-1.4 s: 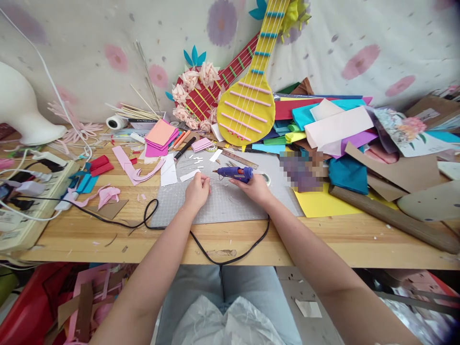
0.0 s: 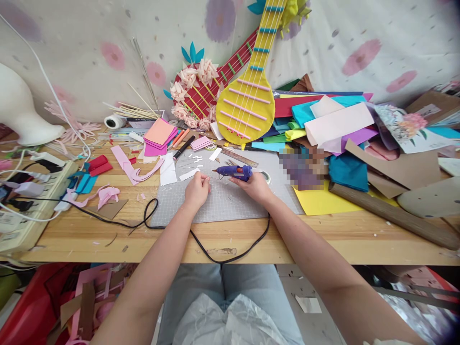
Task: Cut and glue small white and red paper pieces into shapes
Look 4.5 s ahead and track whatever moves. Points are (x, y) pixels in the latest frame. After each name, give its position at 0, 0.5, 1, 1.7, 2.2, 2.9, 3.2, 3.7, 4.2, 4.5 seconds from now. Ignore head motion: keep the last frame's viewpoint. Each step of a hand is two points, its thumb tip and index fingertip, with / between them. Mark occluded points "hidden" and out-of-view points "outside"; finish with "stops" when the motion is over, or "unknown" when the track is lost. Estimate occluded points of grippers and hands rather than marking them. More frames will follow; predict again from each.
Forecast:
blue hot glue gun: (236, 172) (237, 172) (238, 171) (272, 158) stops
small white paper strip: (189, 174) (189, 174) (189, 174) (189, 174) (189, 174) (195, 171) (210, 169) (212, 182) (217, 172) (218, 174)
left hand: (208, 178)/(208, 180) (208, 178)/(208, 181) (208, 178)/(208, 181) (169, 165)/(170, 167) unknown
right hand: (231, 178)/(234, 177) (231, 178)/(234, 176) (232, 177)/(235, 174) (266, 160)/(275, 160) (205, 170)/(205, 166) (196, 166)/(198, 159) (214, 167)/(219, 161) (215, 183)/(214, 178) (220, 173)/(226, 175) (220, 173)/(228, 175)

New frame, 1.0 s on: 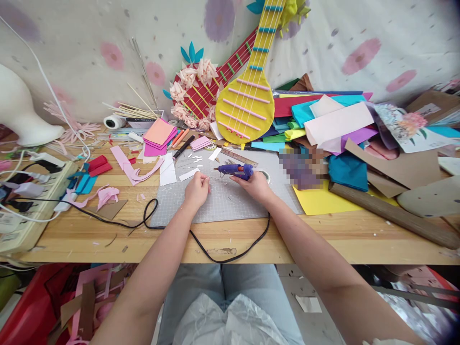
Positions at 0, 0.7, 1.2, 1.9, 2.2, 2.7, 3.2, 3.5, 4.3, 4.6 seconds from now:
blue hot glue gun: (237, 171) (271, 158) stops
small white paper strip: (188, 174) (188, 174) (188, 174) (195, 172) (209, 169) (212, 182) (216, 172) (218, 174) (218, 174) (222, 172)
left hand: (208, 178)/(207, 181) (168, 165)/(169, 167) unknown
right hand: (231, 177)/(234, 174) (265, 160)/(274, 159) (205, 171)/(205, 166) (195, 166)/(197, 159) (213, 167)/(218, 161) (215, 183)/(214, 178) (219, 173)/(226, 175) (219, 173)/(227, 175) (219, 174)/(226, 175) (228, 163)/(224, 169)

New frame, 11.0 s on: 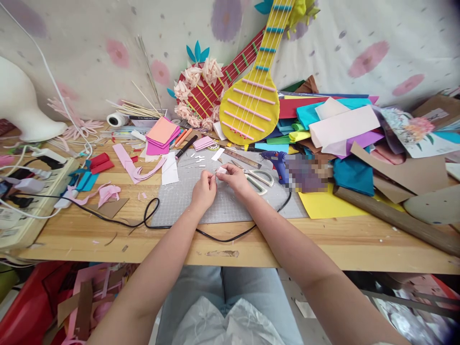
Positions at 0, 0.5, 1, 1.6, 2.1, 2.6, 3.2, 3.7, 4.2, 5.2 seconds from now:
small white paper strip: (221, 172) (215, 164) (216, 159) (210, 166) (213, 167) (224, 163) (223, 164) (220, 162) (224, 163) (224, 164)
left hand: (214, 177)/(214, 179) (210, 171)/(209, 173) (216, 166)/(214, 169) (209, 166)/(209, 166) (209, 166)/(209, 166) (215, 166)/(213, 167) (217, 168)/(210, 170) (215, 167)/(207, 170) (215, 164)/(214, 166) (218, 163)/(213, 168)
right hand: (216, 175)/(219, 172) (221, 168)/(227, 156) (214, 174)/(216, 174) (218, 177)/(217, 179) (214, 176)/(212, 178) (219, 164)/(221, 169) (219, 167)/(221, 171) (214, 174)/(219, 169) (219, 167)/(222, 165) (216, 169)/(222, 165)

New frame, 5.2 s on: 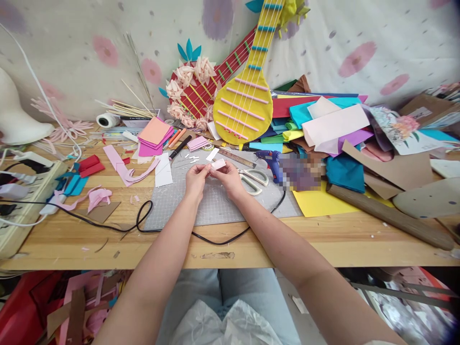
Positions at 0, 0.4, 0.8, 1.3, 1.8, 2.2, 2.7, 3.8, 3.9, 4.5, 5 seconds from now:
left hand: (212, 163)/(207, 168) (214, 164)/(216, 165) (215, 166)/(215, 166) (216, 165)/(214, 168) (217, 166)/(209, 170) (215, 166)/(206, 170) (214, 164)/(216, 165) (218, 166)/(212, 170) (218, 166)/(212, 170) (216, 164)/(210, 169) (215, 167)/(216, 166)
right hand: (210, 170)/(216, 166) (212, 170)/(219, 165) (219, 163)/(220, 166) (219, 161)/(219, 166) (217, 162)/(217, 167) (211, 172)/(217, 164) (214, 169)/(219, 165) (217, 165)/(218, 167) (217, 165)/(217, 167) (212, 171)/(219, 164) (218, 166)/(224, 162)

